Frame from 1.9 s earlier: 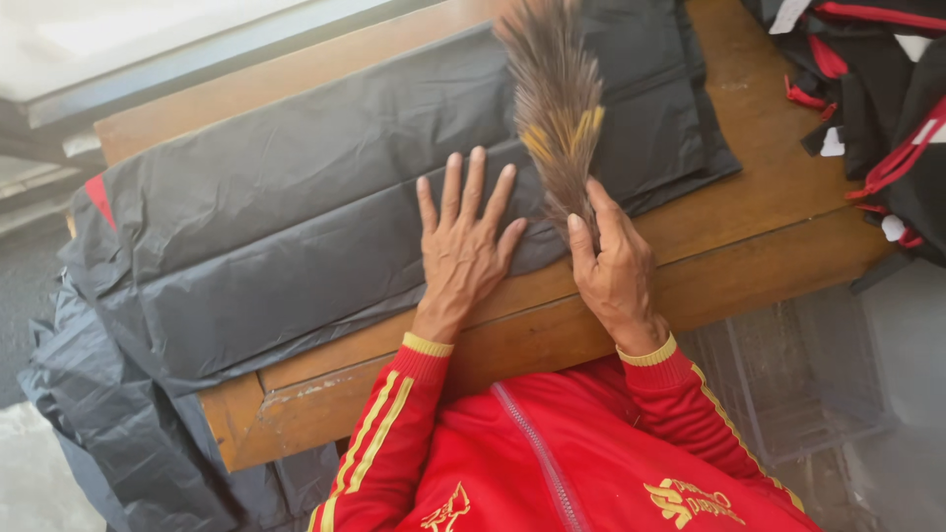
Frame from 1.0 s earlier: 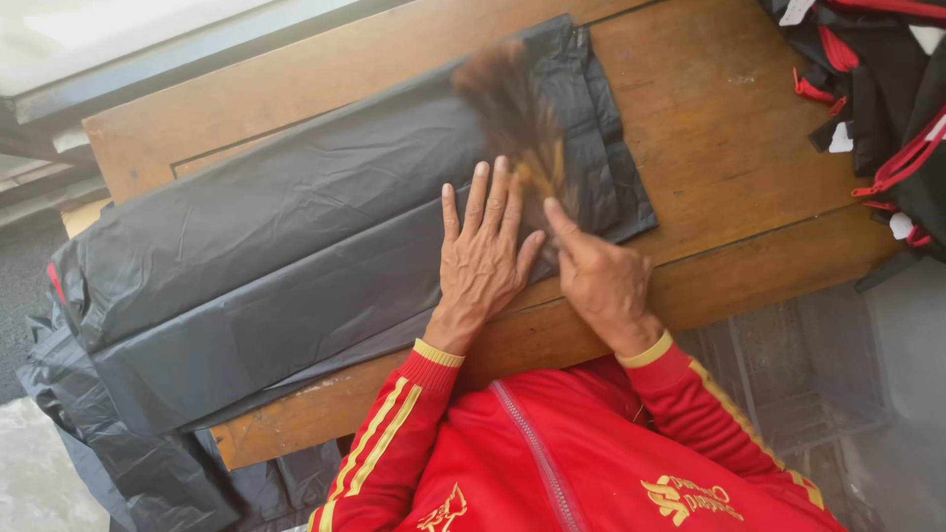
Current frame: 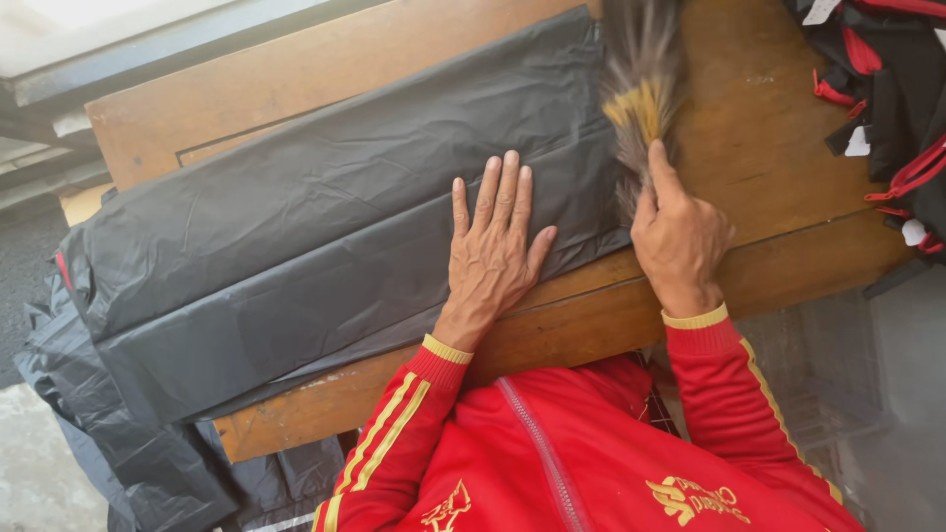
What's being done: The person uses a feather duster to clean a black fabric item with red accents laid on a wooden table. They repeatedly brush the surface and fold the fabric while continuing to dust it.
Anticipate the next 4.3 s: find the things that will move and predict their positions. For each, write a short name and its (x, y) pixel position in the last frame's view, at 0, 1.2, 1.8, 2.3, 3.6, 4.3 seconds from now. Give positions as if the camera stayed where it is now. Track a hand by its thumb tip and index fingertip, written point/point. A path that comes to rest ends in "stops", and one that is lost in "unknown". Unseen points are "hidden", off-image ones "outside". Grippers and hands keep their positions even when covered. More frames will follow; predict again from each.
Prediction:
brown and yellow feather duster: (640, 106) (631, 113) (564, 139) (560, 155) (582, 137) (586, 136)
folded black garment with red accent: (355, 236) (382, 206) (390, 213) stops
left hand: (555, 227)/(529, 169) (515, 212)/(486, 162) (543, 275)/(497, 199) (530, 267)/(504, 211) (501, 301)/(482, 266) (467, 319)/(427, 267)
right hand: (653, 193)/(654, 142) (644, 196)/(641, 151) (587, 213)/(588, 176) (602, 231)/(583, 187) (607, 215)/(596, 175) (602, 217)/(604, 173)

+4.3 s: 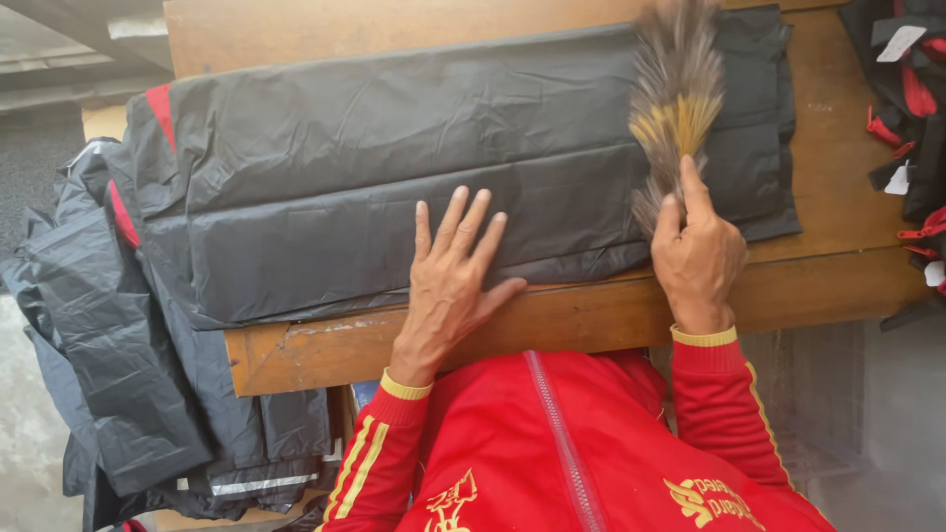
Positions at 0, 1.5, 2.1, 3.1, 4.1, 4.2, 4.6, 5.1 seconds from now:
brown and yellow feather duster: (674, 121) (565, 127) (432, 170) (278, 160) (419, 158) (413, 165) (421, 172) (456, 170)
left hand: (525, 279)/(503, 217) (488, 238)/(476, 199) (453, 236)/(430, 193) (213, 220)/(185, 188) (437, 223)/(413, 190) (441, 223)/(428, 193) (478, 237)/(423, 178) (462, 232)/(448, 193)
right hand: (672, 203)/(684, 160) (590, 208)/(579, 160) (472, 244)/(452, 210) (348, 242)/(311, 193) (458, 242)/(442, 190) (463, 238)/(446, 205) (453, 109)/(468, 61) (471, 135)/(483, 94)

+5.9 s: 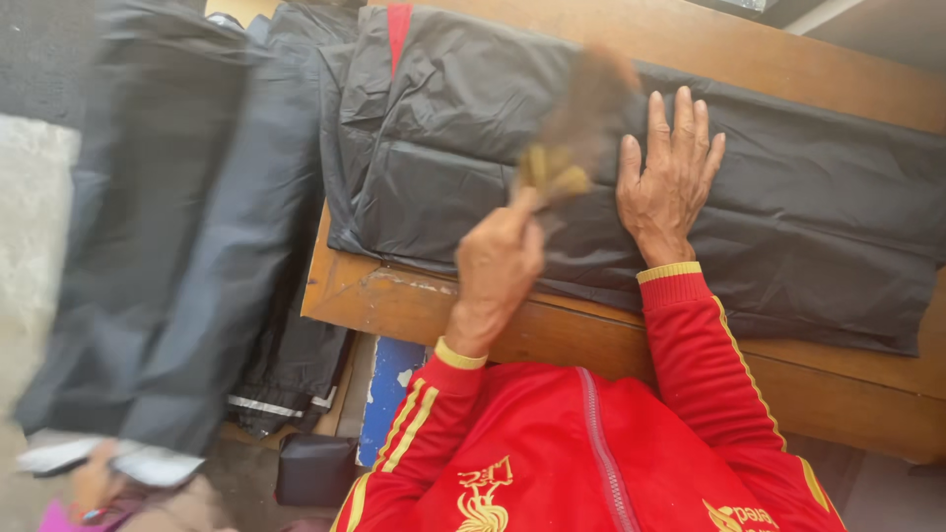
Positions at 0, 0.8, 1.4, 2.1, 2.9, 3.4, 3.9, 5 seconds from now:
brown and yellow feather duster: (559, 166) (765, 244) (735, 298) (675, 272) hidden hidden hidden hidden
folded black garment with red accent: (624, 189) (624, 189) (624, 189) (663, 189) (658, 186) (653, 185) (629, 192) (629, 195)
left hand: (527, 224)/(533, 188) (708, 287)/(722, 266) (603, 291)/(650, 263) (677, 225)/(688, 221) (665, 245)/(670, 244) (646, 249)/(655, 246) (610, 260)/(624, 255) (723, 293)/(757, 258)
right hand: (630, 141)/(658, 96) (667, 302)/(672, 285) (751, 395)/(771, 339) (715, 338)/(718, 305) (563, 271)/(557, 256) (706, 294)/(703, 292) (711, 320)/(716, 309) (707, 329)/(700, 315)

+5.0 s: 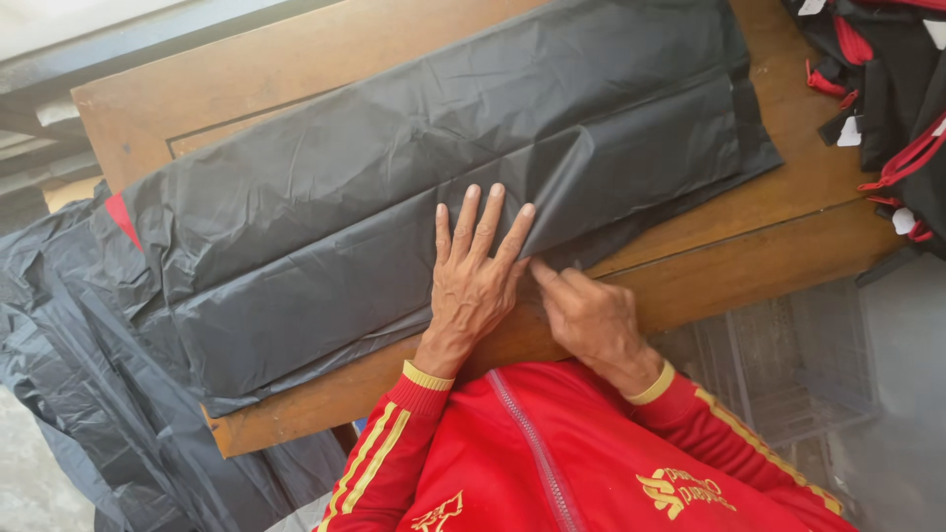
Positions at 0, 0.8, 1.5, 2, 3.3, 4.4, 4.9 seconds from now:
folded black garment with red accent: (446, 186) (430, 194) (404, 204) (395, 209) (357, 221) (367, 215) (367, 215)
left hand: (531, 252)/(534, 208) (522, 252)/(525, 208) (519, 255)/(522, 211) (517, 256)/(522, 215) (495, 259)/(499, 222) (536, 300)/(524, 230) (479, 291)/(485, 290)
right hand: (546, 287)/(536, 276) (653, 232)/(653, 226) (683, 225)/(689, 221) (664, 222)/(668, 230) (548, 290)/(548, 264) (685, 173)/(682, 134) (666, 182)/(680, 142)

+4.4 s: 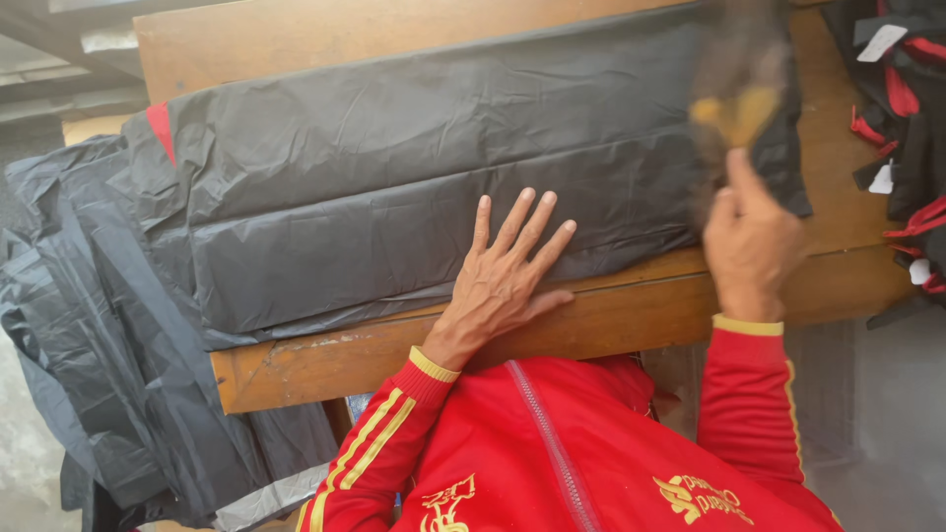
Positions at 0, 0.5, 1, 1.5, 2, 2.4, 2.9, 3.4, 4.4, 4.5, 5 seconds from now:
brown and yellow feather duster: (736, 112) (734, 111) (747, 127) (592, 171) (533, 178) (744, 105) (591, 151) (573, 134) (594, 153) (586, 146) (695, 106)
folded black garment with red accent: (473, 171) (473, 171) (473, 171) (473, 171) (473, 171) (473, 171) (467, 177) (478, 178) (420, 187) stops
left hand: (570, 294)/(575, 223) (521, 276)/(526, 276) (576, 257)/(581, 245) (513, 179)/(495, 129) (510, 180)/(492, 142) (546, 195)/(520, 144) (630, 252)/(614, 182) (594, 178)/(591, 171) (521, 202)/(499, 148) (522, 203)/(498, 149) (523, 210)/(498, 153)
right hand: (733, 192)/(736, 154) (713, 198)/(733, 161) (722, 226)/(752, 186) (630, 240)/(609, 211) (582, 252)/(562, 223) (731, 192)/(743, 148) (715, 214)/(738, 211) (665, 198)/(666, 179) (593, 253)/(607, 196) (587, 252)/(592, 192) (688, 188)/(682, 148)

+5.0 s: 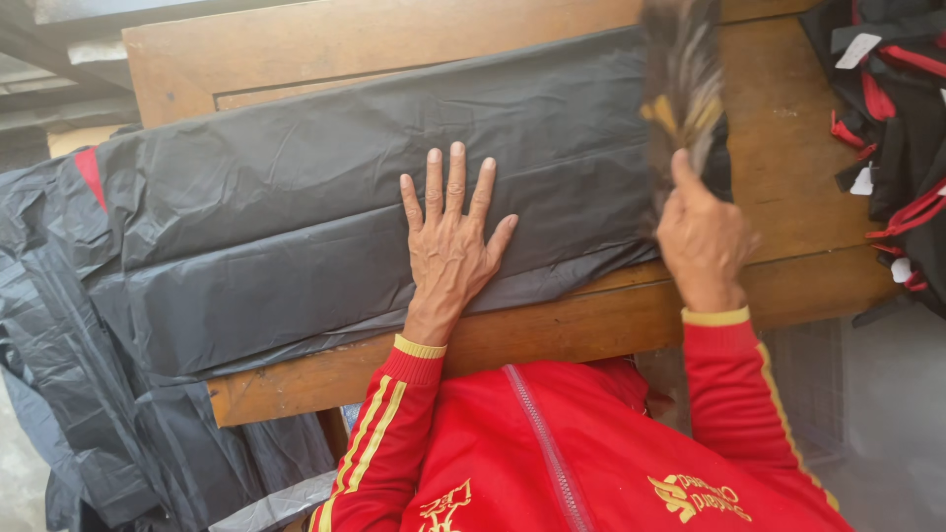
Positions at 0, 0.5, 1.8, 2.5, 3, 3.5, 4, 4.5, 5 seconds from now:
brown and yellow feather duster: (683, 112) (617, 152) (555, 193) (786, 156) (552, 199) (506, 170) (475, 194) (514, 133) (354, 168)
folded black garment with red accent: (408, 198) (408, 198) (501, 199) (486, 196) stops
left hand: (517, 216)/(492, 160) (518, 215)/(495, 159) (564, 220)/(541, 161) (560, 214)/(536, 162) (558, 225)/(537, 167) (523, 267)/(509, 201) (524, 315)/(517, 252) (439, 281)/(417, 228) (342, 317)/(306, 270)
right hand: (678, 192)/(671, 154) (637, 232)/(627, 189) (594, 270)/(573, 241) (761, 236)/(778, 206) (587, 272)/(570, 234) (533, 266)/(518, 234) (532, 290)/(524, 269) (532, 223)/(530, 181) (408, 234)/(369, 212)

